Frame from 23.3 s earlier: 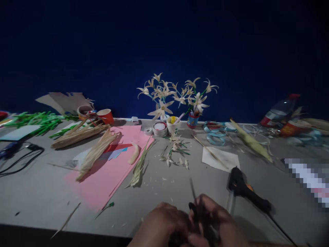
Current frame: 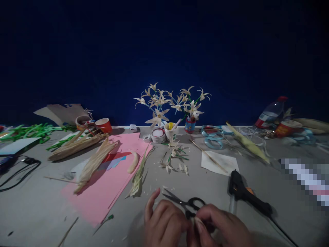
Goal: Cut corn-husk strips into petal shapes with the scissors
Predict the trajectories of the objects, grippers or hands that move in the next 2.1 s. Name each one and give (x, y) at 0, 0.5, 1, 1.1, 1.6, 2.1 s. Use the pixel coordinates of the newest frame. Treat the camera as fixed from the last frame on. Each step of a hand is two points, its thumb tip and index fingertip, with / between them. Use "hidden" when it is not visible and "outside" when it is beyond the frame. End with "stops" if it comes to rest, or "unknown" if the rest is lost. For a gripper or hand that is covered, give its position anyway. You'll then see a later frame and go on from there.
small pale corn-husk piece: (196, 220) (195, 219) (199, 230) (198, 234) (198, 227) (206, 225)
left hand: (177, 216)/(184, 234) (179, 217)/(187, 234) (192, 233)/(190, 233) (191, 237)/(191, 236) (196, 226)/(191, 235) (187, 244)/outside

